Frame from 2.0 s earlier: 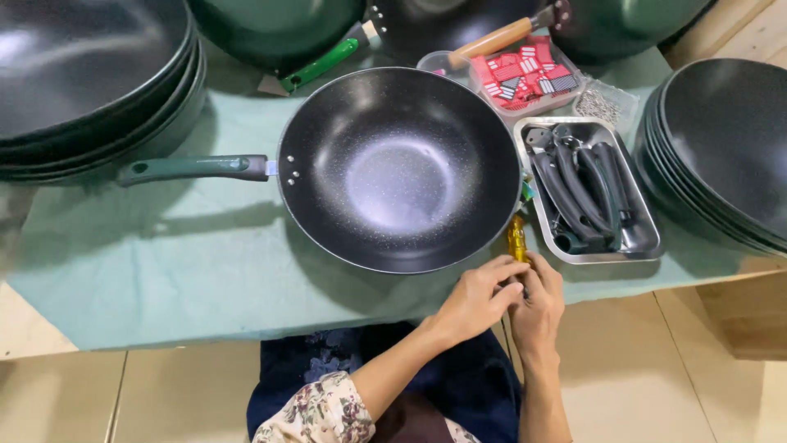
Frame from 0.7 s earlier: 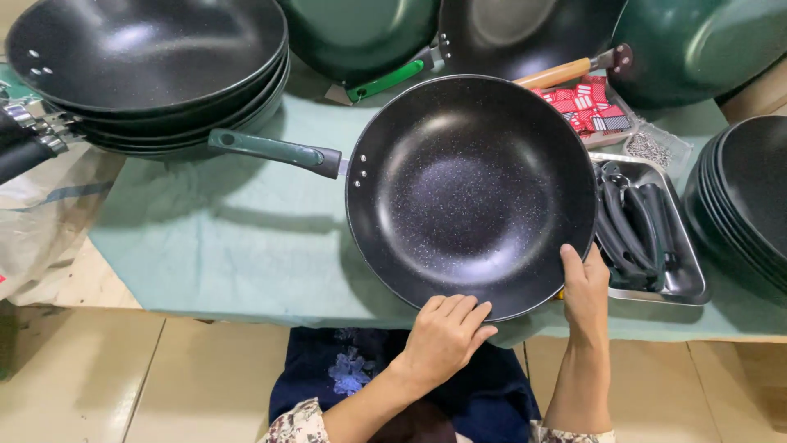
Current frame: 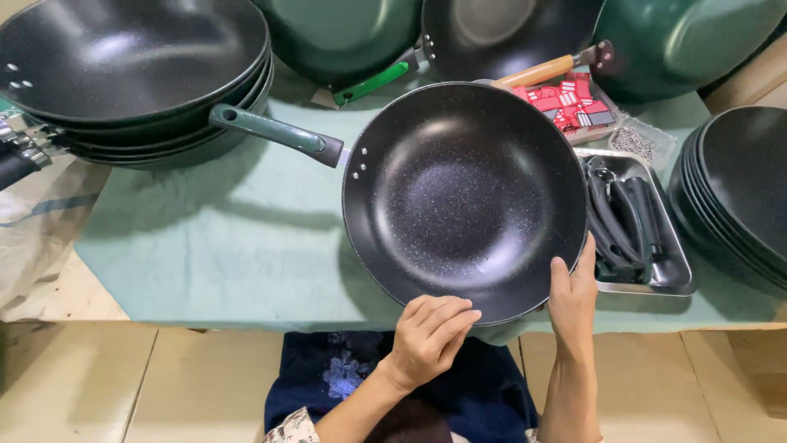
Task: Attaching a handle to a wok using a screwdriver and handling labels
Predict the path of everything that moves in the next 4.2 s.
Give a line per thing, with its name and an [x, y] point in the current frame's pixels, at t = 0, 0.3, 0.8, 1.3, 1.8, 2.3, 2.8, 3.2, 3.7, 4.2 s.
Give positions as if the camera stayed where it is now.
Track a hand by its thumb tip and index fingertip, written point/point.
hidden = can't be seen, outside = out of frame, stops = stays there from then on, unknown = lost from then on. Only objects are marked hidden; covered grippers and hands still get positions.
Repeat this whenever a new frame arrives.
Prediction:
black speckled wok with dark green handle: [465, 203] [466, 211] [480, 221] [469, 213] [423, 240] [391, 235] [392, 206] [389, 190] [374, 193] [371, 187]
left hand: [466, 322]/[476, 314] [421, 294]/[367, 262] [426, 302]/[380, 263] [387, 282]/[361, 227] [312, 251]/[316, 192] [328, 159]/[340, 135] [374, 119]/[375, 97] [386, 117]/[392, 97] [406, 116]/[427, 100] [455, 121]/[440, 121]
right hand: [561, 261]/[581, 223] [559, 281]/[585, 246] [565, 298]/[592, 267] [553, 286]/[580, 251] [536, 222]/[527, 220] [490, 302]/[485, 272] [450, 304]/[475, 263] [427, 304]/[467, 261] [495, 254]/[478, 255] [471, 275]/[454, 269]

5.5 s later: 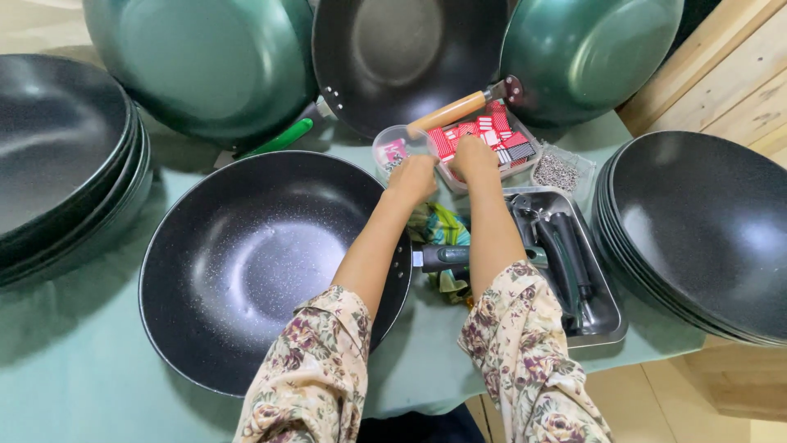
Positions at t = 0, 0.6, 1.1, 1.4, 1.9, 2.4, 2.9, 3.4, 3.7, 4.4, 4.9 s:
red patterned label with white back: hidden hidden hidden hidden [458, 134] [466, 136] [465, 143] [467, 141] [452, 168] [419, 266] [413, 293]
small metal bead chain: hidden hidden hidden hidden hidden hidden hidden [542, 141] [519, 165] [442, 248] [421, 283]
left hand: [429, 174]/[439, 164] [426, 176]/[435, 170] [424, 177]/[434, 170] [426, 172]/[432, 165] [469, 149]/[458, 136] [483, 161]/[473, 137] [472, 157]/[465, 139] [485, 161]/[479, 141] [453, 175]/[455, 150] [413, 278]/[419, 234] [410, 303]/[415, 259]
right hand: [455, 162]/[464, 150] [460, 159]/[466, 153] [462, 167]/[472, 159] [464, 171]/[463, 155] [480, 179]/[466, 164] [554, 176]/[555, 172] [555, 175]/[557, 172] [557, 134]/[554, 135] [527, 154]/[525, 152] [458, 252]/[453, 232] [422, 282]/[423, 272]

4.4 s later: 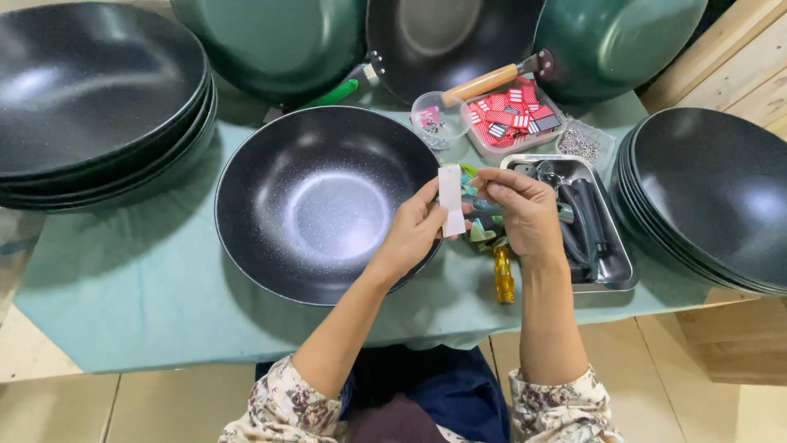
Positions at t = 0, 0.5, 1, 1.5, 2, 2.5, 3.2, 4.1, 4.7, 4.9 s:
red patterned label with white back: [451, 199] [444, 223] [444, 224] [443, 222] [434, 224] [402, 207] [413, 209] [432, 218] [435, 226] [436, 228]
small metal bead chain: [473, 185] [456, 207] [456, 206] [456, 204] [456, 203] [424, 196] hidden hidden hidden hidden
left hand: [446, 208]/[452, 172] [443, 230]/[447, 194] [434, 236]/[440, 196] [437, 236]/[442, 195] [421, 238]/[430, 200] [393, 219]/[396, 182] [408, 223]/[409, 185] [428, 236]/[429, 192] [429, 242]/[434, 198] [430, 244]/[435, 202]
right hand: [488, 187]/[484, 170] [458, 207]/[459, 197] [463, 199]/[457, 187] [453, 206]/[454, 196] [470, 200]/[467, 192] [431, 191]/[428, 183] [424, 191]/[423, 184] [441, 197]/[440, 191] [443, 198]/[448, 193] [445, 206]/[449, 200]

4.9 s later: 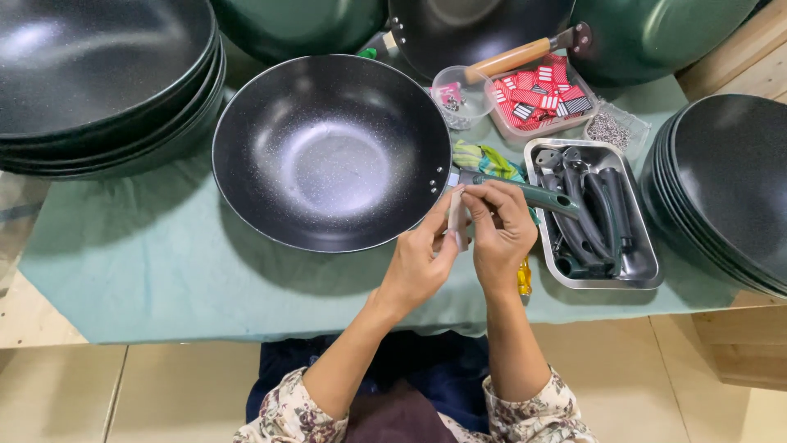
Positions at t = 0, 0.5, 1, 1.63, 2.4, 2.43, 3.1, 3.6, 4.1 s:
red patterned label with white back: [456, 218] [456, 216] [460, 222] [472, 245] [470, 237] [470, 237] [488, 234] [547, 227] [544, 220]
small metal bead chain: hidden hidden hidden [469, 216] [485, 215] [486, 216] [501, 221] [544, 215] hidden
left hand: [448, 234]/[456, 189] [448, 235]/[457, 186] [450, 236]/[463, 190] [463, 219]/[471, 213] [470, 214]/[470, 212] [472, 214]/[472, 212] [491, 221]/[486, 219] [540, 209]/[535, 206] [550, 207]/[544, 200]
right hand: [468, 194]/[473, 188] [471, 199]/[477, 187] [470, 200]/[488, 177] [469, 217]/[490, 188] [489, 224]/[491, 214] [491, 223]/[493, 214] [503, 220]/[501, 218] [556, 229]/[559, 221] [553, 222]/[581, 222]

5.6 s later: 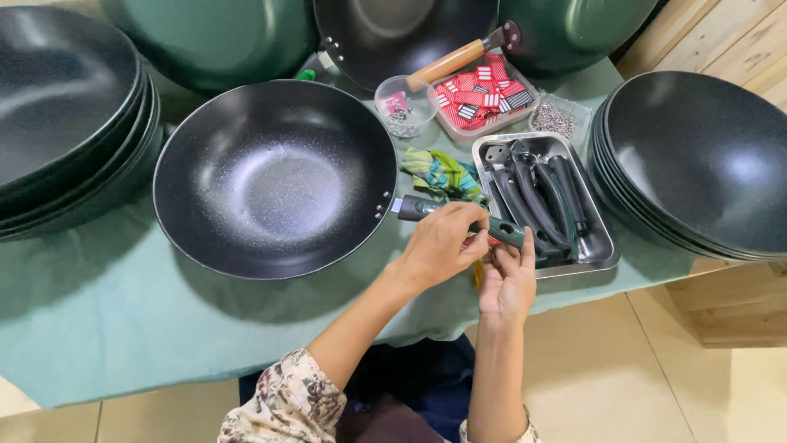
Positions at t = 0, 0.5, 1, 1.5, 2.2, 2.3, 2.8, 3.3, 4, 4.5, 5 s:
red patterned label with white back: [492, 242] [483, 250] hidden hidden hidden hidden hidden hidden [480, 270] stops
left hand: [486, 232]/[483, 227] [481, 244]/[479, 238] [485, 257]/[483, 252] [492, 263]/[493, 266] [498, 259]/[497, 256] [497, 258]/[497, 256] [489, 258]/[488, 259] [484, 264]/[481, 261] [482, 262]/[482, 254] [477, 263]/[476, 253] [479, 247]/[476, 244]
right hand: [498, 249]/[525, 229] [496, 253]/[516, 237] [491, 265]/[513, 240] [494, 275]/[509, 245] [495, 266]/[509, 253] [496, 266]/[510, 257] [496, 262]/[504, 245] [502, 270]/[514, 243] [496, 241]/[488, 225] [490, 240]/[488, 231] [496, 236]/[496, 234]

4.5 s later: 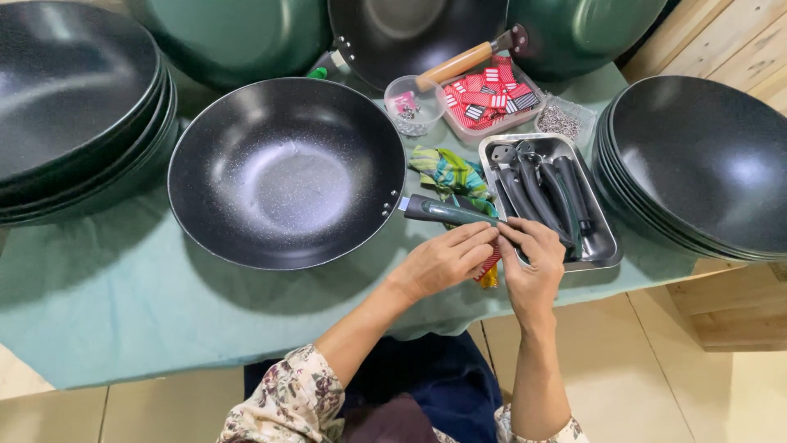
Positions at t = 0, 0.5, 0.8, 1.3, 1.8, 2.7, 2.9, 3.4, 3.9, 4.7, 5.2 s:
small metal bead chain: hidden [499, 239] [507, 235] [513, 232] hidden hidden hidden hidden hidden hidden hidden
left hand: [487, 257]/[487, 247] [489, 242]/[486, 239] [497, 238]/[495, 235] [508, 237]/[505, 235] [511, 237]/[506, 233] [508, 233]/[526, 199] [510, 229]/[530, 198] [510, 239]/[514, 226] [511, 234]/[507, 229] [504, 232]/[498, 229] [506, 230]/[498, 227]
right hand: [500, 235]/[499, 225] [506, 231]/[506, 229] [514, 234]/[513, 234] [519, 235]/[517, 234] [515, 234]/[516, 228] [516, 236]/[519, 229] [517, 234]/[517, 231] [523, 232]/[519, 234] [518, 232]/[516, 232] [514, 229]/[516, 229] [512, 229]/[514, 231]

